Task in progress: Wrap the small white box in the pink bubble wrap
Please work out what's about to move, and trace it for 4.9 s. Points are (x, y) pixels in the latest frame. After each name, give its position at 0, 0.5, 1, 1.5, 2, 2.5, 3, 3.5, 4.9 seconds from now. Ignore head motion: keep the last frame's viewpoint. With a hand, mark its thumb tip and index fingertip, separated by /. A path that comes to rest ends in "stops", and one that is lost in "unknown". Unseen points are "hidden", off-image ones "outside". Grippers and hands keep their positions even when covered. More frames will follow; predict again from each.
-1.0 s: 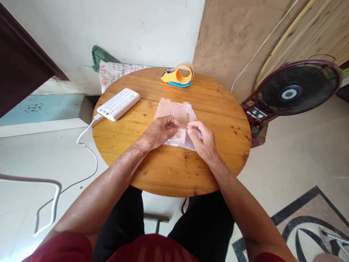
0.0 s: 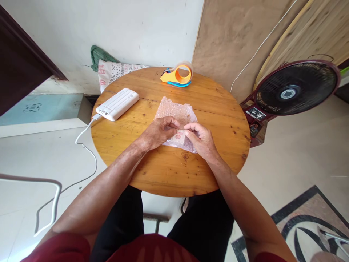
left hand: (182, 133)/(180, 129) (181, 133)/(181, 129) (182, 134)/(181, 130) (178, 131)/(179, 125) (168, 133)/(171, 126) (169, 128)/(168, 127) (160, 131)/(160, 128) (163, 133)/(150, 124) (172, 131)/(168, 133)
right hand: (186, 131)/(184, 130) (187, 132)/(184, 128) (187, 133)/(177, 134) (179, 139)/(177, 135) stops

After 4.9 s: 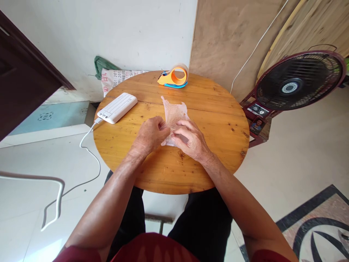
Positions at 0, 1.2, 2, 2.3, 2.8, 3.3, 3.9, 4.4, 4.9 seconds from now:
pink bubble wrap sheet: (175, 122) (179, 122) (182, 125) (182, 125) (180, 126) (179, 125) (183, 126) (183, 124) (176, 122)
left hand: (168, 130)/(163, 132) (171, 138)/(176, 139) (173, 140)/(182, 137) (173, 140)/(182, 137) (173, 141)/(183, 138) (173, 142)/(185, 138) (174, 140)/(183, 141) (175, 140)/(184, 140) (172, 138)/(185, 118)
right hand: (174, 137)/(173, 135) (175, 140)/(176, 133) (191, 137)/(191, 137) (194, 138)/(194, 142) (189, 134)/(191, 139) (189, 137)/(189, 140) (192, 135)/(195, 134) (186, 126)/(192, 120) (177, 125)/(184, 116)

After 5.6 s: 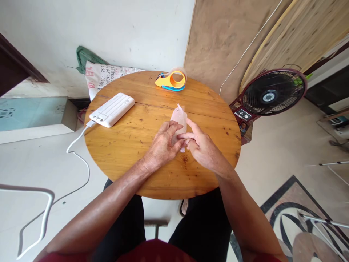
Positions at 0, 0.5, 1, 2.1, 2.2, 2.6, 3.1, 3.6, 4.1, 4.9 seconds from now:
left hand: (182, 139)/(184, 128) (178, 142)/(182, 130) (177, 141)/(181, 123) (177, 141)/(185, 125) (177, 142)/(185, 129) (178, 142)/(183, 135) (179, 142)/(183, 136) (179, 142)/(183, 136) (178, 143)/(183, 136) (177, 138)/(183, 131)
right hand: (188, 142)/(182, 118) (188, 139)/(180, 120) (186, 128)/(185, 127) (182, 130)/(182, 134) (183, 129)/(181, 133) (190, 118)/(189, 116) (179, 116)/(184, 117) (182, 115)/(186, 116) (179, 116)/(183, 116) (183, 112)/(186, 114)

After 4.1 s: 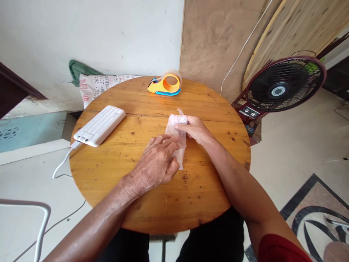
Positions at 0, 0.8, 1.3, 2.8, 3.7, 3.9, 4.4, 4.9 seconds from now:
pink bubble wrap sheet: (177, 139) (177, 135) (177, 139) (170, 160) (170, 163) (172, 163) (174, 139) (178, 140)
left hand: (174, 160)/(180, 149) (173, 153)/(179, 143) (173, 152)/(177, 144) (165, 164)/(166, 147) (163, 167)/(172, 142) (170, 163)/(176, 143) (178, 134)/(175, 141) (182, 143)/(186, 139)
right hand: (174, 126)/(179, 126) (178, 122)/(182, 123) (176, 133)/(184, 136) (174, 163)/(169, 166) (180, 163)/(168, 164) (178, 163)/(169, 163) (175, 143)/(175, 134) (180, 139)/(175, 132)

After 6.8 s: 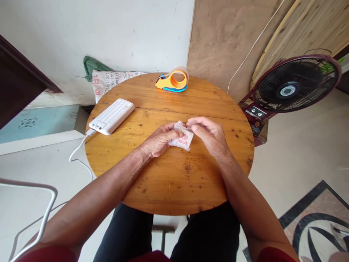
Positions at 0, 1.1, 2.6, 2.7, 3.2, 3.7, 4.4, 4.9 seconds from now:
pink bubble wrap sheet: (182, 136) (181, 137) (176, 129) (175, 129) (178, 130) (177, 129) (176, 130) (176, 133)
small white box with red print: (182, 139) (182, 139) (176, 132) stops
left hand: (185, 136)/(186, 129) (187, 135)/(188, 128) (180, 125)/(178, 119) (180, 126)/(179, 118) (181, 127)/(180, 114) (182, 128)/(180, 118) (181, 126)/(178, 121) (179, 123)/(178, 124)
right hand: (189, 127)/(187, 125) (191, 126)/(186, 127) (178, 138)/(173, 133) (180, 138)/(179, 127) (176, 141)/(183, 112) (178, 138)/(184, 114) (178, 138)/(181, 123) (178, 140)/(178, 127)

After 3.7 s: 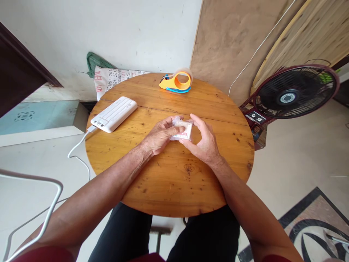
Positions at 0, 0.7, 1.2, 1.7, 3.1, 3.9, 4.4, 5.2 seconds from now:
left hand: (187, 130)/(185, 119) (186, 127)/(182, 122) (183, 125)/(182, 125) (186, 131)/(182, 128) (185, 129)/(180, 120) (175, 118)/(170, 115) (175, 119)/(170, 116) (176, 120)/(172, 117)
right hand: (182, 139)/(189, 116) (181, 140)/(185, 124) (181, 141)/(182, 128) (181, 142)/(180, 130) (181, 142)/(180, 128) (206, 118)/(200, 116) (209, 117)/(201, 116) (213, 115)/(201, 116)

